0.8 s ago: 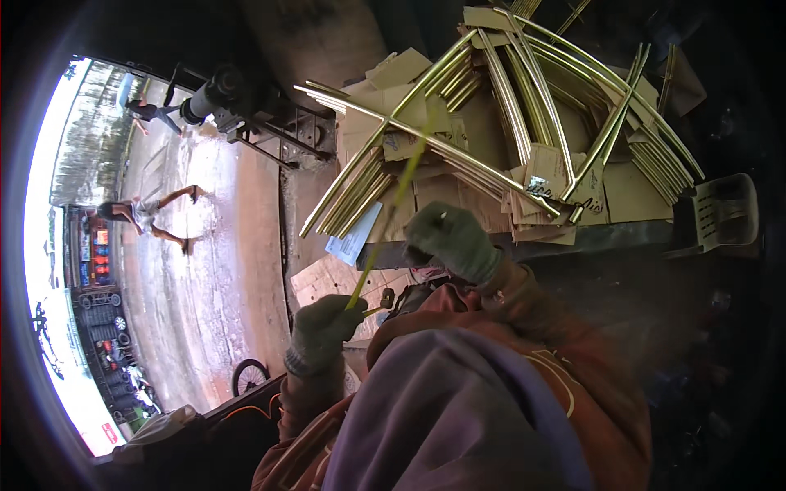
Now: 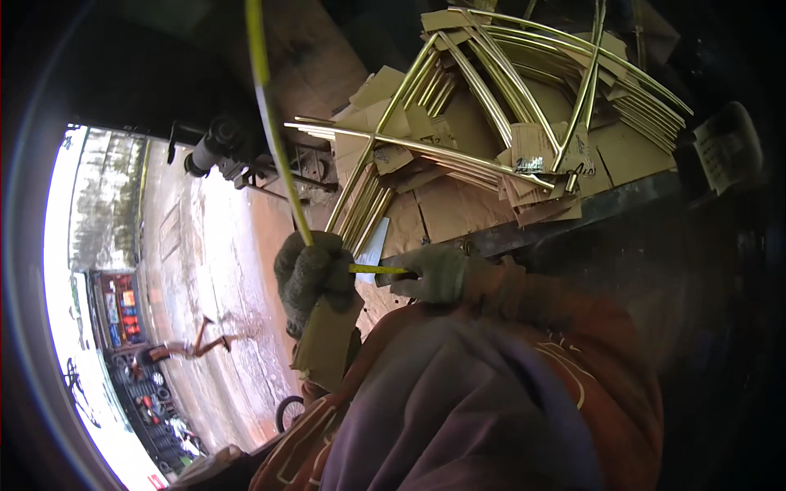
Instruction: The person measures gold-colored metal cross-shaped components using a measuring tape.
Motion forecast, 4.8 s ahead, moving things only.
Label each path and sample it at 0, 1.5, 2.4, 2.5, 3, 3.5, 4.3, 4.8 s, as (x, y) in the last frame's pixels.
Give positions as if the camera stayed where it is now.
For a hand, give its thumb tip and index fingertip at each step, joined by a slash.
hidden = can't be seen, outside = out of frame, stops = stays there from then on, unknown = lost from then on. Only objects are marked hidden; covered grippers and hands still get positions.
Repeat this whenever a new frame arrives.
yellow tape measure: (301, 227) (279, 223) (255, 195) (248, 184) (324, 188) (372, 180) (385, 116) (399, 117)
small cardboard piece with round stamp: (325, 341) (262, 264) (292, 288) (297, 292) (353, 293) (362, 262) (377, 220) (388, 216)
left hand: (306, 246)/(323, 239) (259, 204)/(275, 202) (290, 223)/(316, 216) (292, 223)/(314, 218) (322, 226)/(309, 206) (346, 218)/(344, 203) (351, 159)/(371, 170) (371, 154)/(391, 165)
right hand: (400, 290)/(391, 273) (362, 260)/(378, 259) (328, 243)/(331, 253) (332, 246)/(336, 254) (414, 84)/(418, 85) (446, 45)/(440, 38) (444, 39)/(442, 48) (422, 61)/(430, 69)

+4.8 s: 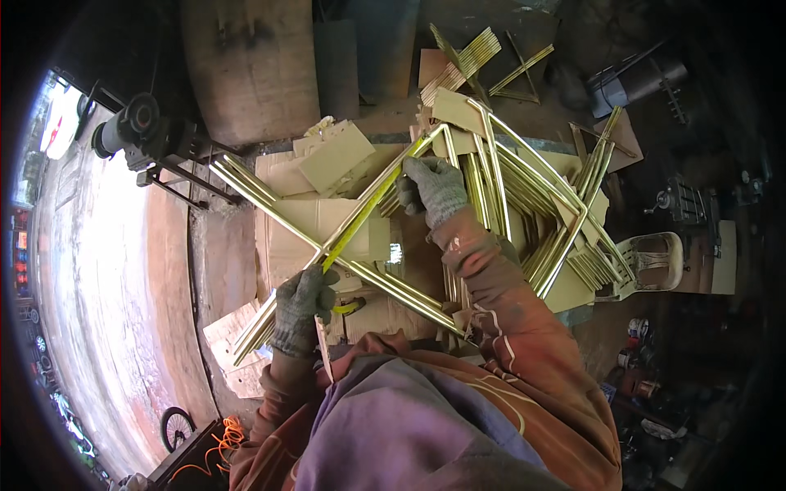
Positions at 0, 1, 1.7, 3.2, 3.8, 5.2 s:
yellow tape measure: (356, 226) (351, 227) (349, 225) (355, 220) (343, 231) (273, 459)
small cardboard piece with round stamp: (324, 349) (324, 358) (320, 341) (328, 341) (315, 354) (357, 476)
left hand: (313, 269)/(332, 281) (305, 284)/(310, 293) (301, 270)/(306, 287) (309, 270)/(304, 283) (302, 284)/(305, 294) (295, 464)/(300, 458)
right hand: (407, 159)/(410, 167) (417, 143)/(421, 153) (420, 137)/(421, 150) (422, 139)/(426, 148) (438, 168)/(435, 177) (344, 473)/(320, 454)

